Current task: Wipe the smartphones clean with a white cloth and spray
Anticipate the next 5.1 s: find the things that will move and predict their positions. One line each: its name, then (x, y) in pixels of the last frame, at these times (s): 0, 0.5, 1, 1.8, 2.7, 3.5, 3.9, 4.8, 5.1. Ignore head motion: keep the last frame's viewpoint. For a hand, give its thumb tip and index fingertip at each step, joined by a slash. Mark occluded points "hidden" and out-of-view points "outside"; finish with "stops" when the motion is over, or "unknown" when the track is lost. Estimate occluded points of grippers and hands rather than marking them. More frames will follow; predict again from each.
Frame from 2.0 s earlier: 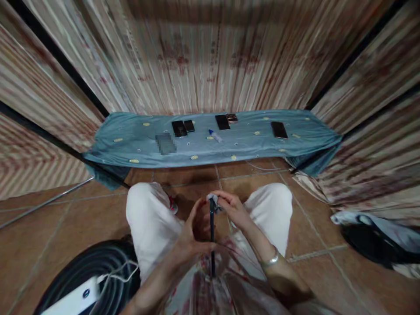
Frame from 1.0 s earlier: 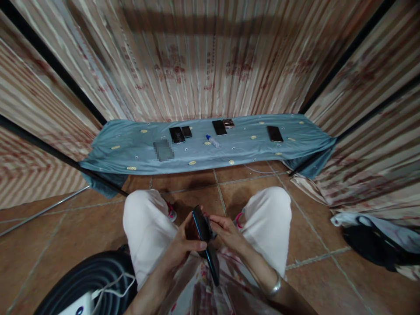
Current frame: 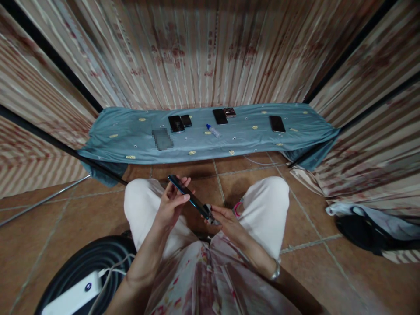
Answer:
dark teal smartphone: (190, 197) (190, 193) (185, 195) (188, 198) (202, 219) (206, 231) (204, 236) (206, 230) (205, 224)
small white cloth: (211, 214) (208, 215) (214, 210) (202, 213) (199, 206) (193, 193) (202, 193) (198, 190) (200, 204)
left hand: (190, 195)/(181, 180) (193, 193)/(177, 178) (185, 191)/(179, 186) (191, 197)/(184, 186) (200, 212)/(205, 200) (204, 229)/(205, 200) (203, 236)/(205, 207) (204, 218)/(209, 201) (204, 215)/(207, 201)
right hand: (208, 212)/(203, 214) (207, 211)/(201, 213) (216, 213)/(209, 201) (205, 214)/(194, 210) (208, 210)/(195, 203) (204, 200)/(189, 191) (206, 194)/(195, 189) (207, 202)/(191, 193) (211, 216)/(194, 205)

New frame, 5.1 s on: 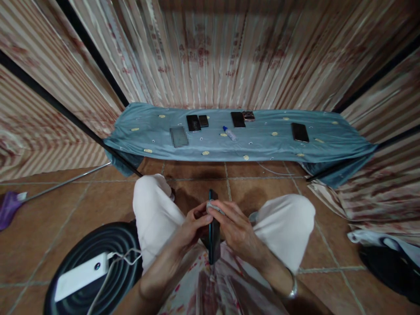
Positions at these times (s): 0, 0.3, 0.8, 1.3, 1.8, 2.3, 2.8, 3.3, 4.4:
dark teal smartphone: (214, 227) (216, 233) (215, 229) (217, 225) (210, 221) (213, 227) (213, 223) (203, 209) (208, 210)
small white cloth: (211, 207) (212, 196) (223, 196) (222, 193) (220, 207) (222, 213) (220, 211) (223, 221) (218, 215)
left hand: (214, 218)/(217, 204) (218, 223)/(218, 201) (214, 223)/(215, 196) (214, 219)/(210, 193) (210, 212)/(209, 197) (213, 221)/(216, 200) (212, 217)/(213, 194) (202, 201)/(200, 184) (207, 205)/(209, 188)
right hand: (221, 221)/(206, 207) (221, 205)/(208, 193) (222, 194)/(216, 189) (223, 191)/(216, 187) (218, 202)/(212, 205) (220, 206)/(212, 209) (217, 206)/(210, 206) (222, 215)/(212, 217) (224, 218)/(211, 207)

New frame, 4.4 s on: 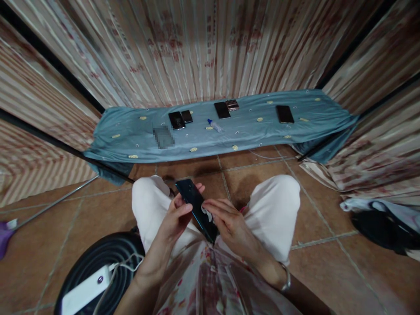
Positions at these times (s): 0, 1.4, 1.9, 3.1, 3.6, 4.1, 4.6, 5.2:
dark teal smartphone: (197, 209) (204, 219) (207, 220) (210, 216) (208, 220) (206, 215) (207, 219) (210, 219)
small white cloth: (207, 213) (198, 201) (204, 189) (210, 195) (210, 194) (209, 201) (208, 199) (208, 189)
left hand: (194, 205)/(196, 187) (198, 204)/(203, 193) (202, 208)/(206, 193) (206, 207)/(208, 190) (204, 210)/(204, 190) (203, 208)/(203, 192) (205, 212)/(203, 191) (207, 213)/(206, 189)
right hand: (214, 214)/(199, 205) (209, 210)/(192, 197) (213, 196)/(199, 181) (217, 207)/(206, 190) (218, 201)/(207, 185) (216, 209)/(203, 194) (214, 208)/(203, 192) (216, 197)/(204, 180)

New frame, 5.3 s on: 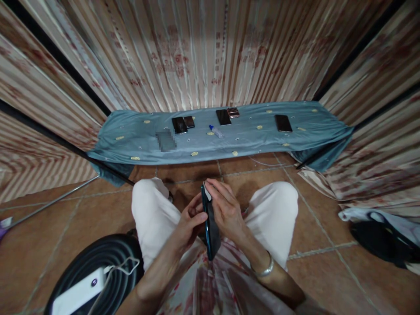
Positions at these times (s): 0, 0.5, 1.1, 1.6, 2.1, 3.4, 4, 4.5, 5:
dark teal smartphone: (211, 221) (202, 211) (195, 196) (194, 197) (202, 208) (210, 213) (214, 212) (218, 219) (215, 221)
small white cloth: (207, 192) (205, 213) (204, 216) (215, 214) (221, 214) (221, 206) (224, 205) (227, 191) (221, 191)
left hand: (208, 214)/(208, 192) (200, 201)/(201, 191) (189, 185)/(193, 184) (183, 185)/(195, 182) (195, 198)/(201, 186) (205, 211)/(213, 207) (209, 212)/(218, 209) (213, 219)/(226, 221) (210, 216)/(224, 224)
right hand: (215, 200)/(204, 183) (214, 218)/(199, 205) (216, 231)/(200, 217) (223, 220)/(211, 209) (220, 211)/(213, 205) (220, 208)/(217, 198) (224, 206)/(220, 197) (227, 192)/(224, 182) (229, 191)/(214, 181)

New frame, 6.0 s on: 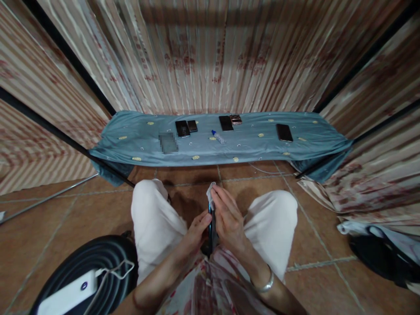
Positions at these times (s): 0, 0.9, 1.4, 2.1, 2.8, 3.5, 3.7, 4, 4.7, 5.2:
dark teal smartphone: (213, 221) (205, 214) (204, 210) (189, 195) (190, 194) (191, 198) (200, 207) (208, 216) (205, 212) (202, 204)
small white cloth: (211, 194) (210, 202) (208, 202) (205, 211) (193, 214) (197, 214) (198, 203) (201, 187) (210, 190) (213, 205)
left hand: (212, 215)/(221, 212) (199, 207)/(214, 206) (199, 204)/(209, 204) (180, 188)/(198, 188) (182, 187)/(197, 189) (184, 190)/(201, 193) (196, 198)/(207, 201) (206, 207)/(214, 212) (198, 202)/(211, 205) (204, 199)/(203, 195)
right hand: (218, 207)/(213, 191) (219, 210)/(209, 192) (217, 212)/(205, 195) (216, 223)/(203, 207) (205, 228)/(193, 214) (208, 226)/(194, 212) (207, 213)/(194, 198) (210, 195)/(198, 179) (214, 192)/(208, 183) (208, 210)/(207, 194)

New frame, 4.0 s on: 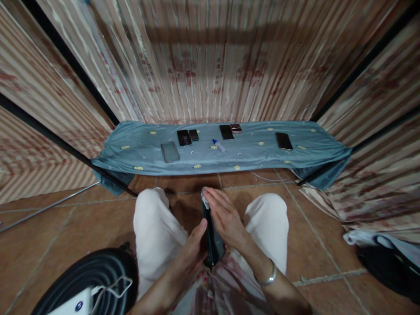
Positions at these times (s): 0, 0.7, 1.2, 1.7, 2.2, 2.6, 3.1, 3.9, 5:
dark teal smartphone: (212, 229) (208, 224) (206, 215) (210, 212) (206, 215) (201, 216) (205, 221) hidden (199, 208)
small white cloth: (205, 199) (213, 201) (216, 217) (225, 215) (223, 218) (222, 215) (213, 197) (187, 214) (206, 194)
left hand: (209, 220)/(218, 224) (201, 215)/(214, 217) (208, 211)/(206, 206) (197, 211)/(202, 206) (196, 213)/(201, 211) (190, 213)/(202, 210) (198, 218)/(205, 212) unknown
right hand: (214, 207)/(202, 191) (217, 204)/(211, 193) (211, 222)/(211, 205) (220, 219)/(216, 209) (218, 222)/(214, 213) (223, 218)/(217, 210) (221, 207)/(212, 188) (195, 239)/(181, 219) (216, 202)/(203, 188)

